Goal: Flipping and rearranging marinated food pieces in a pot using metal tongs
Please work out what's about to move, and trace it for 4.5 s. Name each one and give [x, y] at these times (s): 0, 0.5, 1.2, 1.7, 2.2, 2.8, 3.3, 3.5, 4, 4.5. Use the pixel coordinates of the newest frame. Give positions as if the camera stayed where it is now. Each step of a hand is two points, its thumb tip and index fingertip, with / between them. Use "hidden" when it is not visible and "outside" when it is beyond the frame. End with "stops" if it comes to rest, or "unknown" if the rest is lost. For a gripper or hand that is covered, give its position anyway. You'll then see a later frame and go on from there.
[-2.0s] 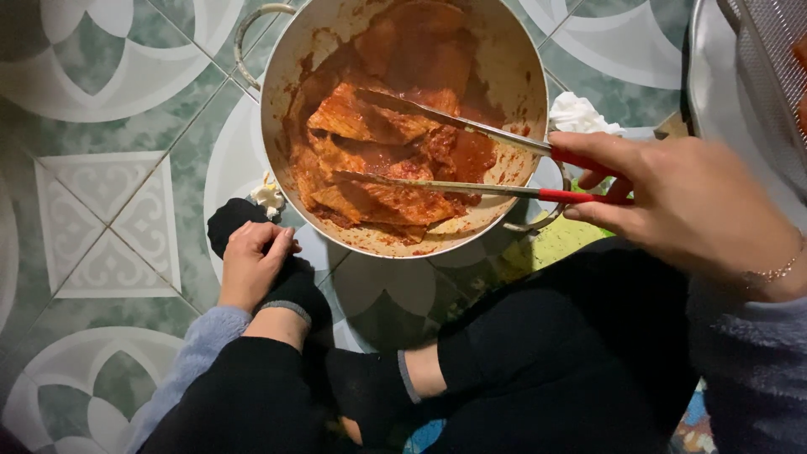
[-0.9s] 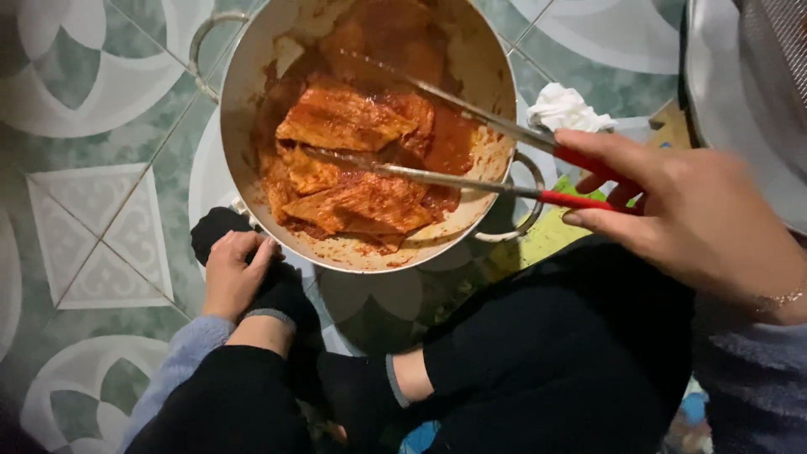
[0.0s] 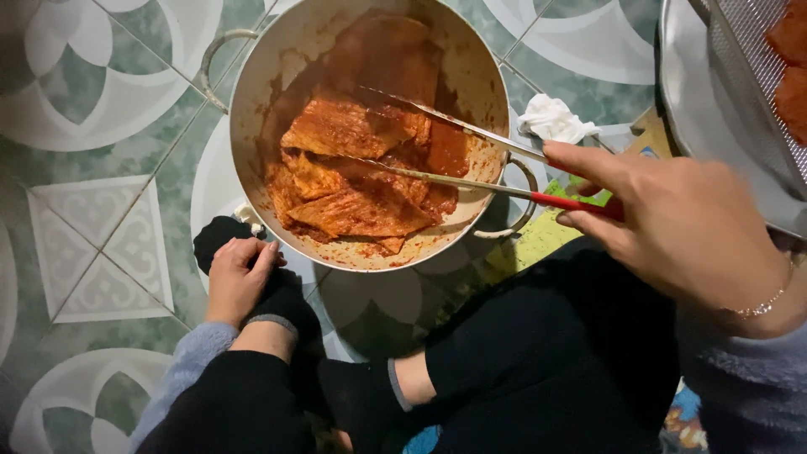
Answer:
metal tongs with red handles: [504, 166] [534, 204] [524, 162] [491, 188] [588, 96] [522, 164] [515, 151] [513, 161] [462, 216] [455, 223]
broad marinated meat slice: [359, 212] [359, 212] [391, 155] [361, 170] stops
narrow marinated meat slice: [313, 177] [313, 177] [313, 177] [313, 165] [339, 53] [362, 122] [346, 117] [348, 126] stops
right hand: [571, 213]/[552, 140] [591, 238]/[556, 190] [618, 204]/[581, 142] [571, 217]/[542, 187] [714, 132]/[680, 102] [597, 206]/[567, 144] [586, 202]/[574, 130] [597, 219]/[565, 148] [532, 250]/[500, 186] [524, 256]/[501, 195]

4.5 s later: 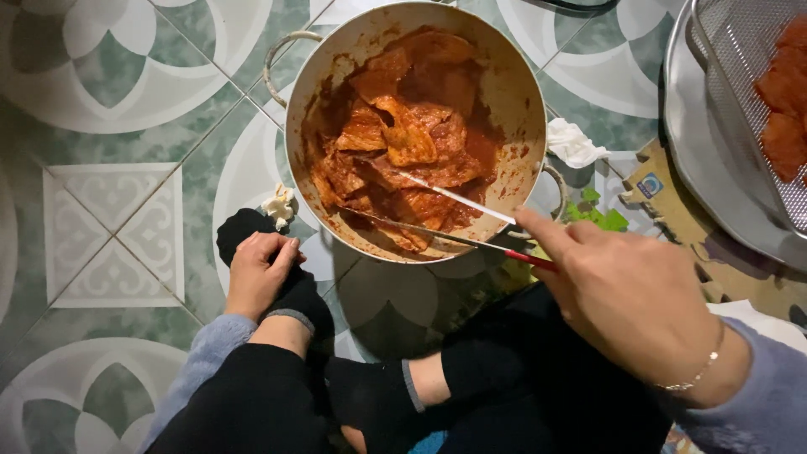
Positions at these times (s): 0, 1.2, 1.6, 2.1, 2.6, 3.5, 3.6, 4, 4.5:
metal tongs with red handles: [485, 228] [505, 221] [539, 199] [545, 210] [555, 205] [574, 210] [585, 201] [585, 184] [595, 194]
crumpled marinated meat slice: [337, 180] [327, 159] [350, 183] [345, 192] stops
flat marinated meat slice: [416, 219] [416, 219] [416, 219] [416, 219] [416, 219] [416, 219] [416, 219] [416, 219] [423, 198]
right hand: [549, 262]/[531, 205] [588, 276]/[555, 221] [618, 253]/[595, 188] [614, 259]/[593, 193] [616, 249]/[598, 189] [656, 233]/[609, 194] [668, 222]/[620, 185] [655, 177]/[612, 153] [688, 208]/[635, 178]

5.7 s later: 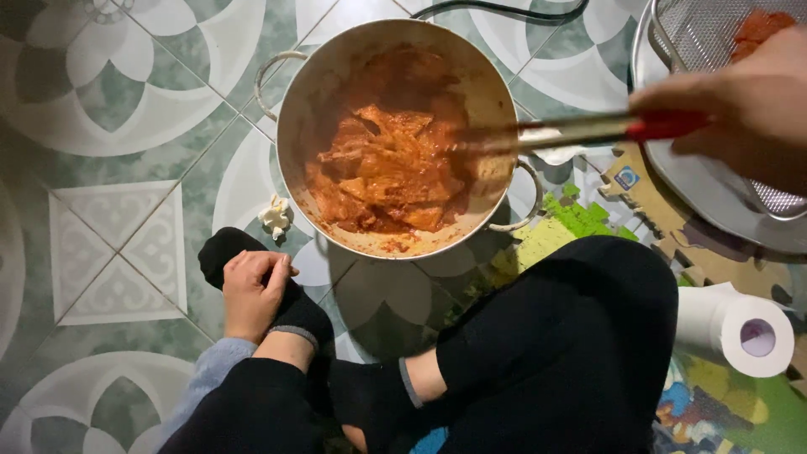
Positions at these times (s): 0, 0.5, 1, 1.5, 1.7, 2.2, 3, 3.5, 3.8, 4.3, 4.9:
metal tongs with red handles: [593, 130] [558, 170] [542, 195] [617, 146] [610, 132] [557, 87] [476, 150] [502, 134] [521, 159] [530, 201] [528, 196]
flat marinated meat slice: [403, 187] [403, 187] [390, 181] [379, 201] stops
left hand: [285, 261]/[289, 272] [284, 266]/[286, 273] [282, 267]/[281, 273] [282, 265]/[282, 272] [282, 267]/[284, 272] [283, 267]/[284, 273] [282, 267]/[283, 270] [281, 268]/[282, 277] [285, 271]/[283, 270] [277, 267]/[282, 268] [269, 264]/[273, 258]
right hand: [696, 137]/[632, 103] [630, 190]/[585, 154] [639, 209]/[586, 173] [711, 130]/[680, 117] [690, 128]/[655, 110] [624, 97]/[598, 63] [530, 172]/[511, 137] [550, 168]/[535, 129] [574, 229]/[569, 159] [577, 285]/[593, 213] [576, 277]/[597, 208]

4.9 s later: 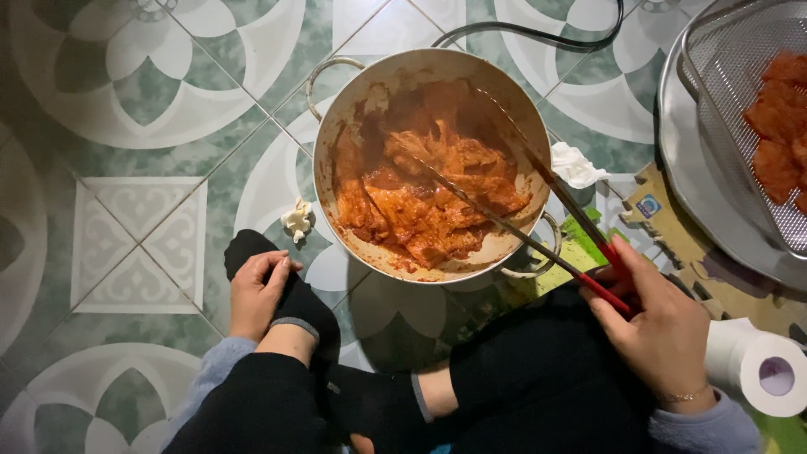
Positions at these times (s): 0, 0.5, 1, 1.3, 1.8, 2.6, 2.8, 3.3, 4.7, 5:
left hand: [285, 266]/[288, 261] [285, 264]/[292, 265] [291, 261]/[299, 280] [288, 259]/[297, 277] stops

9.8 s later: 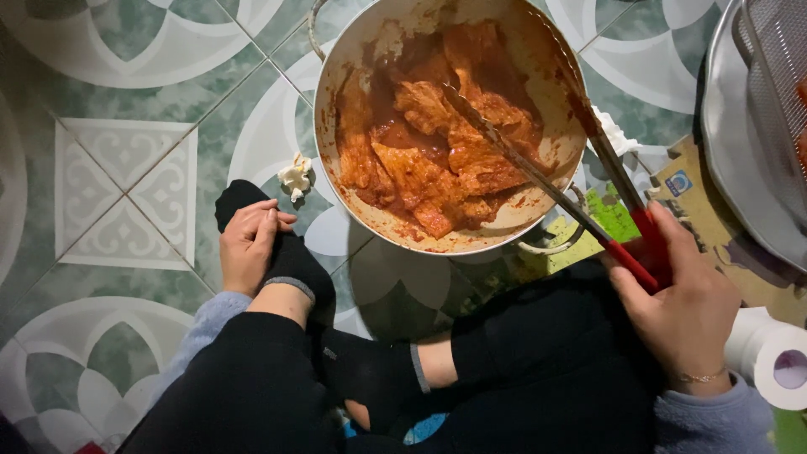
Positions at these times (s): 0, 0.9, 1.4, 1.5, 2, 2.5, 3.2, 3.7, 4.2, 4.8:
metal tongs with red handles: [579, 169] [577, 170] [578, 169] [577, 169] [581, 168] [581, 167] [582, 166] [582, 164] [583, 158] [587, 152]

